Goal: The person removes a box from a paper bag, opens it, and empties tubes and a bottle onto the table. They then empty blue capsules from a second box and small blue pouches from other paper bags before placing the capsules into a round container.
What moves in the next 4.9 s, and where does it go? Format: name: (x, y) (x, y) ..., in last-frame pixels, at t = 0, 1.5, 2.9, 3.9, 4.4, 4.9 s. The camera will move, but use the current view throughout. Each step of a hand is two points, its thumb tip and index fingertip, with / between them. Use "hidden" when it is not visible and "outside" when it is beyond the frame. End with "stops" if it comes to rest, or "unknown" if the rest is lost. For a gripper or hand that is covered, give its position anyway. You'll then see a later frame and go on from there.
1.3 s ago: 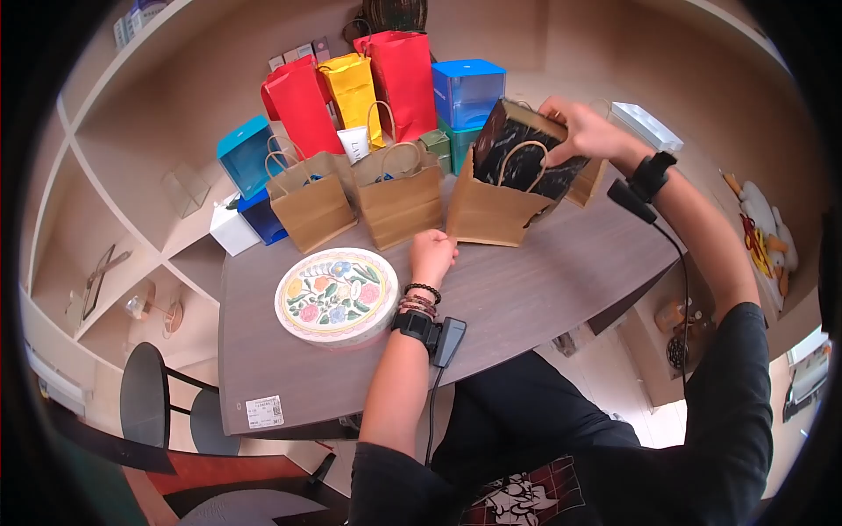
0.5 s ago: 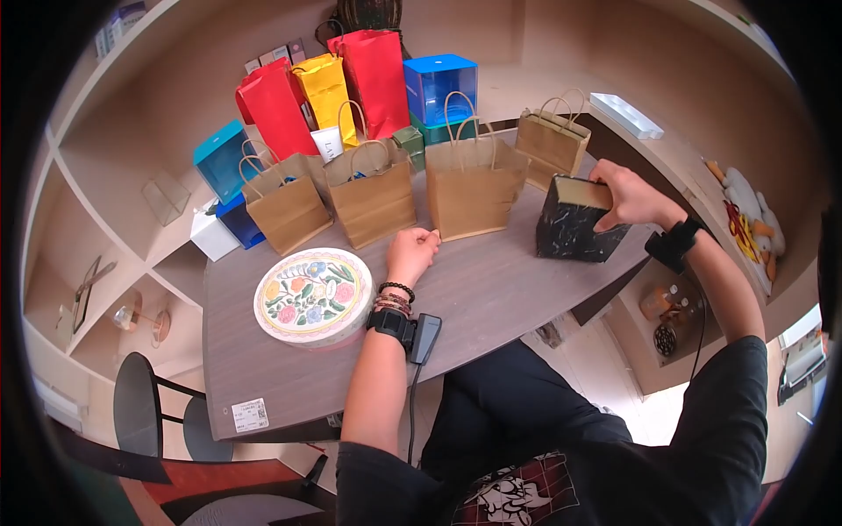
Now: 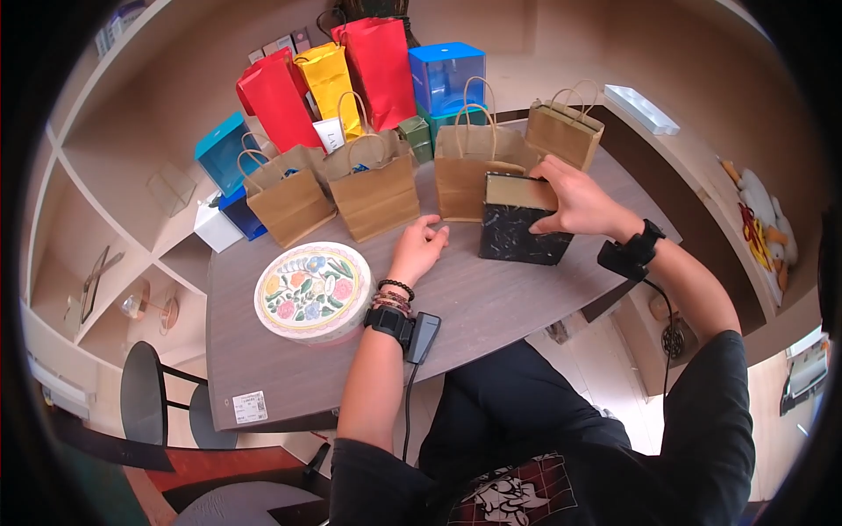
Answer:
small black marble-pattern box: (525, 221) (498, 226) (482, 222) (468, 239) stops
bunch of pink and white tubes: hidden hidden (488, 221) (502, 216) (508, 214) (512, 215)
left hand: (446, 229)/(438, 220) (463, 242)/(445, 210) (464, 242)/(449, 208) (472, 241)/(459, 211) stops
right hand: (540, 231)/(536, 181) (542, 238)/(544, 229) (501, 220)/(481, 192) (517, 227)/(492, 216) (516, 228)/(494, 215) (519, 227)/(502, 206)

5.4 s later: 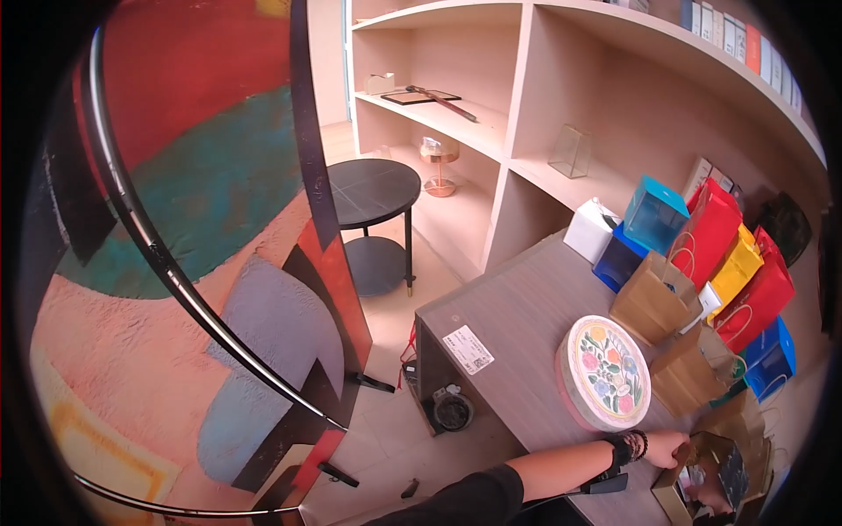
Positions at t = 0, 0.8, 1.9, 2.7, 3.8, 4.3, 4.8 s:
small black marble-pattern box: (700, 479) (706, 468) (731, 487) stops
bunch of pink and white tubes: (692, 481) (707, 470) (634, 473) (640, 476) stops
brown bottle with black cap: (681, 491) (681, 491) hidden hidden (689, 505) (712, 495) (677, 459)
left hand: (670, 466)/(684, 445) (673, 457)/(682, 443) (686, 422)/(683, 424) (668, 469)/(664, 467) (665, 472)/(662, 469) (665, 471)/(660, 468) (688, 436)/(689, 436)
right hand: (694, 489)/(699, 472) (706, 482)/(722, 455) (625, 474)/(628, 447) (659, 498)/(671, 483) (686, 519)/(695, 505) (707, 512)/(720, 493) (676, 471)/(686, 446)

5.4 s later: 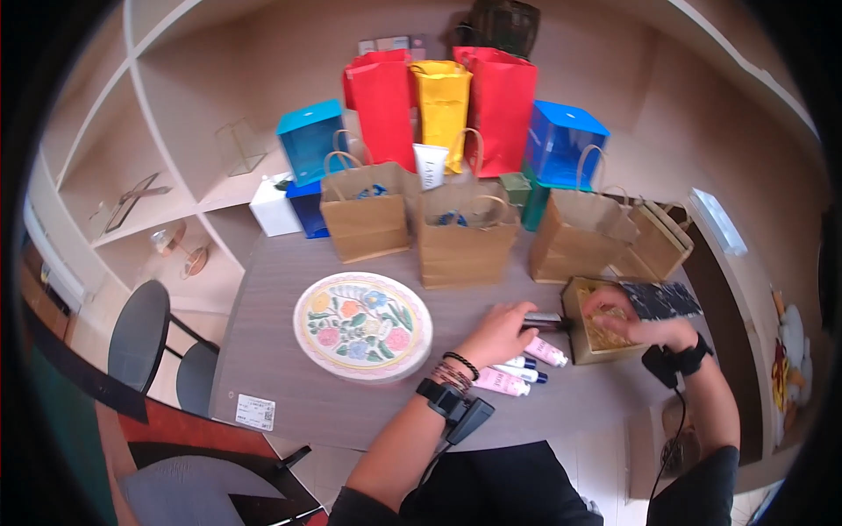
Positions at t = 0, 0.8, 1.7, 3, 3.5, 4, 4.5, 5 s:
small black marble-pattern box: (616, 320) (646, 327) (703, 348) (727, 357) stops
large black marble-pattern box: hidden hidden hidden (643, 214) (643, 217) (683, 222) (647, 243) (609, 236)
brown paper bag: (657, 243) (657, 243) (657, 243) (650, 255) (651, 258) (673, 272) (637, 316) (592, 298)
brown bottle with black cap: (543, 322) (556, 322) (556, 326) (570, 347) stops
left hand: (537, 334)/(535, 311) (534, 331)/(531, 310) (532, 329)/(530, 308) (540, 353)/(546, 323) (538, 357)/(550, 326) (536, 324)/(536, 312) (544, 325)/(541, 316) (530, 307)/(535, 310)
right hand: (598, 325)/(591, 313) (628, 344)/(622, 326) (701, 372)/(699, 355) (660, 234)/(665, 227) (659, 242)/(661, 227) (697, 251)/(696, 233) (667, 295)/(666, 253) (629, 297)/(630, 244)

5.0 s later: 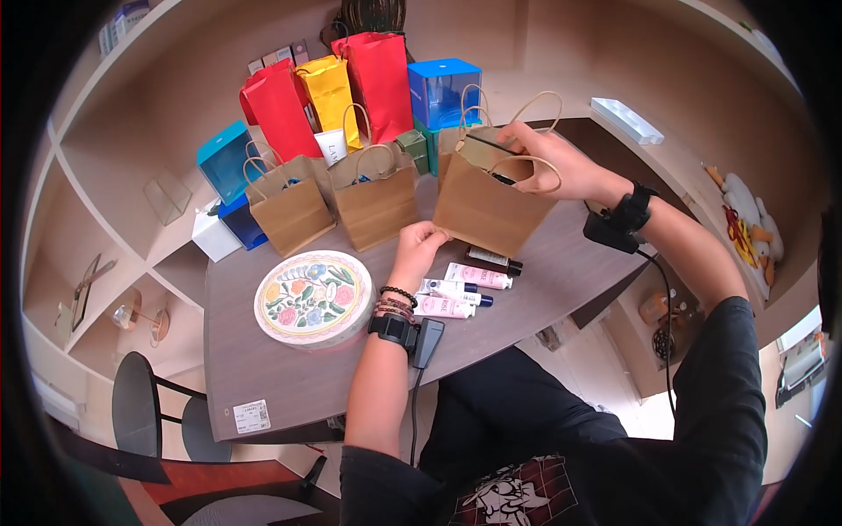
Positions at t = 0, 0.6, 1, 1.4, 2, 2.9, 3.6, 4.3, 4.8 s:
large black marble-pattern box: (497, 151) (598, 105) (566, 231) (547, 228) (550, 227) (550, 227) (550, 227) (545, 227) (543, 223)
brown paper bag: (492, 201) (470, 192) (463, 186) (461, 184) (491, 146) (556, 159) (560, 157) stops
left hand: (447, 232)/(453, 234) (429, 236)/(433, 240) (429, 231)/(436, 232) (431, 230)/(436, 232) (436, 217)/(442, 221) (439, 224)/(443, 227) (443, 228)/(444, 227) (461, 253)/(463, 239) (468, 258)/(471, 247)
right hand: (520, 186)/(505, 144) (636, 94)/(630, 60) (583, 222)/(587, 179) (553, 214)/(558, 163) (545, 142)/(549, 130) (577, 152)/(582, 141) (581, 158)/(593, 132) (569, 231)/(569, 185) (566, 222)/(568, 181)

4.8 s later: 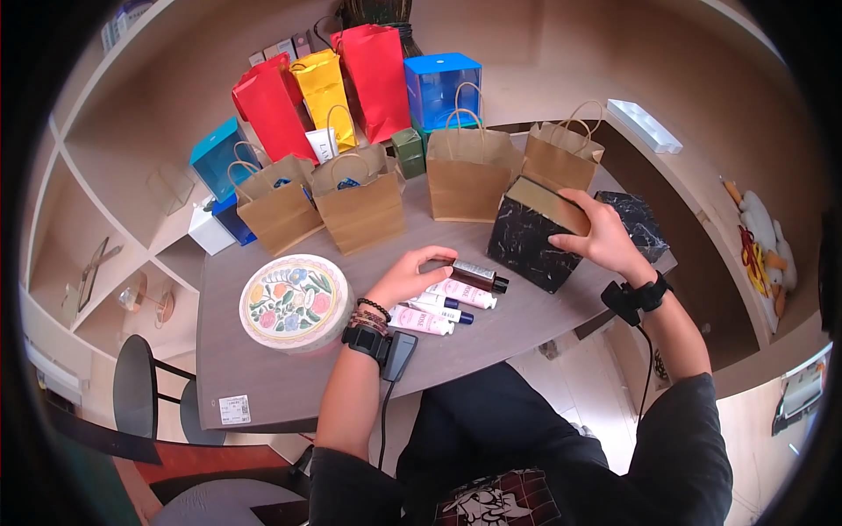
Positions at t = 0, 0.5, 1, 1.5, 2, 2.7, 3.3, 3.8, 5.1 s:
large black marble-pattern box: (538, 235) (565, 237) (561, 254) (561, 254) (559, 255) (560, 242) (559, 240) (537, 213) (430, 207)
brown bottle with black cap: (476, 275) (477, 275) (476, 275) (475, 276) (476, 275) (477, 276) (484, 286) (488, 295) (488, 295)
blue and green capsules: hidden hidden hidden hidden (555, 251) (555, 251) (553, 252) (530, 229) (446, 225)
left hand: (450, 271)/(456, 258) (449, 272)/(455, 257) (449, 271)/(454, 256) (449, 271)/(453, 257) (451, 272)/(454, 257) (450, 273)/(454, 258) (457, 281)/(466, 265) (447, 259)/(450, 249) (413, 222)/(412, 212)
right hand: (558, 241)/(565, 194) (594, 221)/(590, 224) (592, 272)/(601, 268) (592, 287)/(602, 296) (650, 247)/(636, 224) (591, 186)/(588, 196) (579, 198)/(571, 215) (570, 150)/(560, 167) (442, 207)/(460, 204)

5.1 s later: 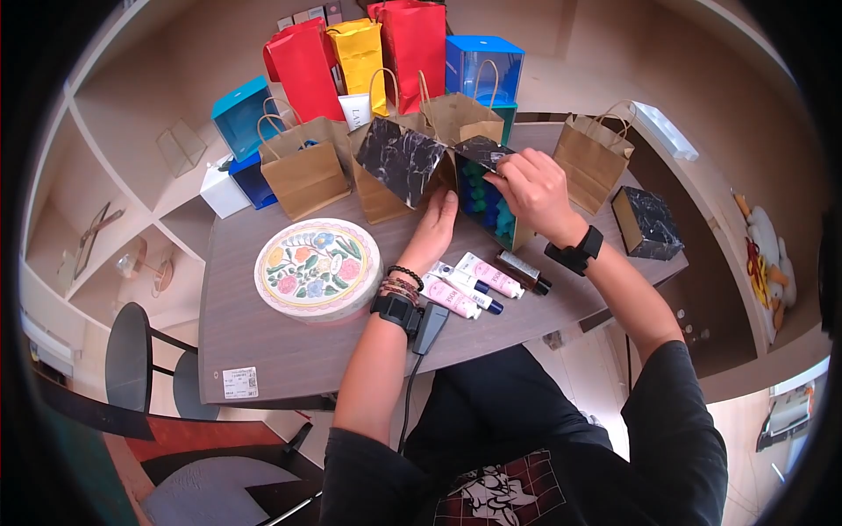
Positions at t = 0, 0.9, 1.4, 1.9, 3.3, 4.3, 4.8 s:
large black marble-pattern box: (467, 181) (435, 189) (433, 192) (468, 182) (501, 177) (644, 193) (671, 205)
brown paper bag: (379, 191) (379, 191) (379, 191) (379, 191) (382, 180) (383, 178) (385, 173)
blue and green capsules: (487, 200) (465, 242) (465, 244) (478, 243) (471, 238) stops
left hand: (451, 194)/(445, 186) (438, 203)/(440, 201) (424, 206)/(420, 196) (437, 210)/(437, 201) (445, 209)/(437, 197) (437, 197)/(435, 198) (434, 199)/(434, 199)
right hand: (490, 180)/(510, 178) (485, 216)/(495, 208) (486, 210)/(489, 207) (532, 179)/(533, 174) (557, 180)/(557, 173) (681, 196)/(688, 185) (704, 201)/(705, 207)

